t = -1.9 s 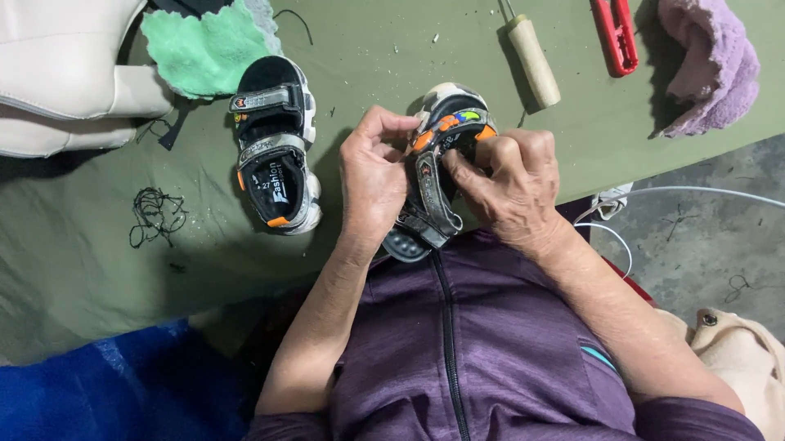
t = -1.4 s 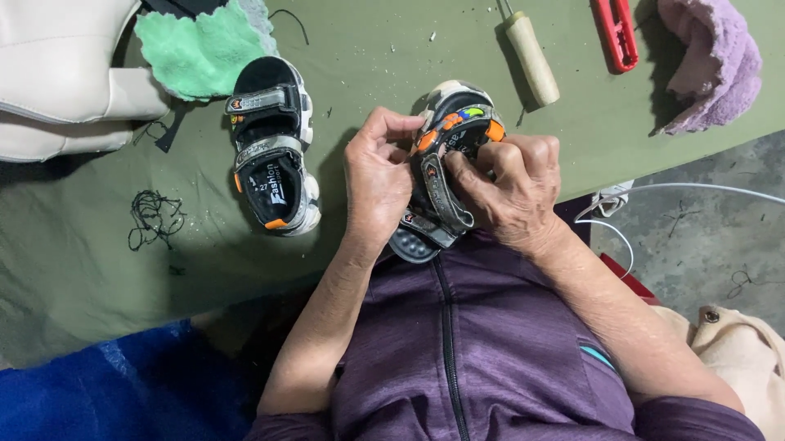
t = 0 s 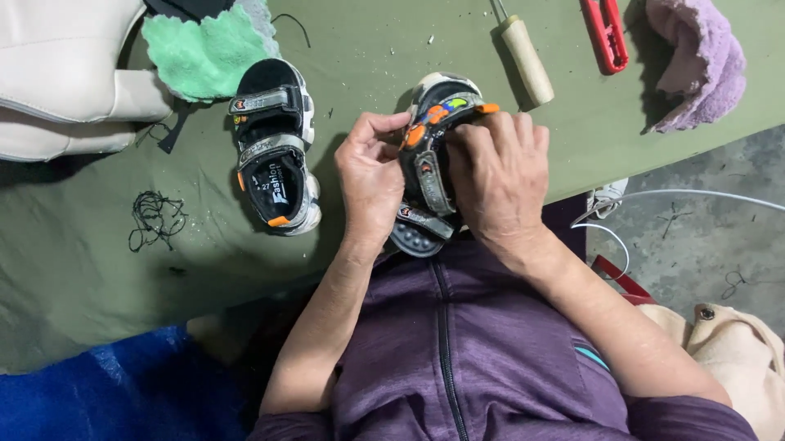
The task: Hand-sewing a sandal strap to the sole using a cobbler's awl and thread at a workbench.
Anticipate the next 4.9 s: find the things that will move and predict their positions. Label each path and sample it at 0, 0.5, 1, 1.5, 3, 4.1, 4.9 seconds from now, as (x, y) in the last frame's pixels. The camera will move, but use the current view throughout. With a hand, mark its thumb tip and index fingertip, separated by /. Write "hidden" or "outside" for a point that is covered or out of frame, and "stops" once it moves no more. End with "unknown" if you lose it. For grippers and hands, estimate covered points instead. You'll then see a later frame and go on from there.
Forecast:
black child's sandal with orange Spider-Man strap: (438, 164) (438, 167) (439, 167) (445, 167) (409, 176) (426, 200) (429, 183)
left hand: (433, 141)/(409, 118) (440, 149)/(416, 125) (439, 151)/(419, 125) (425, 160)/(422, 124) (406, 157)/(385, 131) (430, 178)/(410, 103) (418, 159)/(418, 114)
right hand: (457, 138)/(461, 135) (456, 136)/(456, 152) (471, 153)/(465, 124) (438, 151)/(445, 122) (603, 148)/(606, 143) (415, 58)/(436, 76) (477, 66)/(461, 77)

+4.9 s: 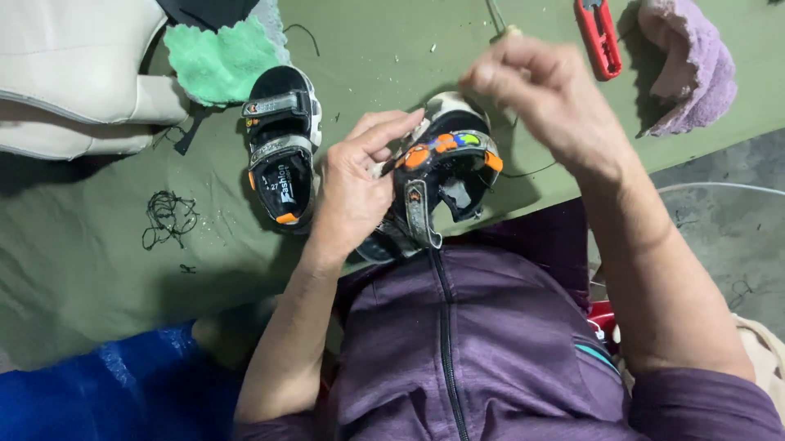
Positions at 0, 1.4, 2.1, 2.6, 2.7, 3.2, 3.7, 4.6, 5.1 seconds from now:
black child's sandal with orange Spider-Man strap: (430, 180) (415, 184) (428, 222) (422, 211) (415, 214) (420, 212) (421, 211) (451, 233) (481, 261)
strand of black sewing thread: (530, 172) hidden (445, 126) (478, 140) (496, 139) (506, 171) (466, 166) hidden hidden
left hand: (421, 158)/(420, 115) (404, 154)/(402, 129) (442, 162)/(401, 192) (419, 186)/(416, 169) (399, 176)/(418, 172) (402, 175)/(428, 160) (404, 178)/(431, 160) (436, 204)/(469, 184) (469, 218)/(511, 210)
right hand: (476, 69)/(461, 79) (588, 32)/(602, 59) (457, 146)/(458, 162) (518, 94)/(515, 112) (541, 91)/(534, 108) (504, 142)/(495, 125) (480, 190)/(469, 153) (495, 196)/(483, 170) (545, 218)/(549, 227)

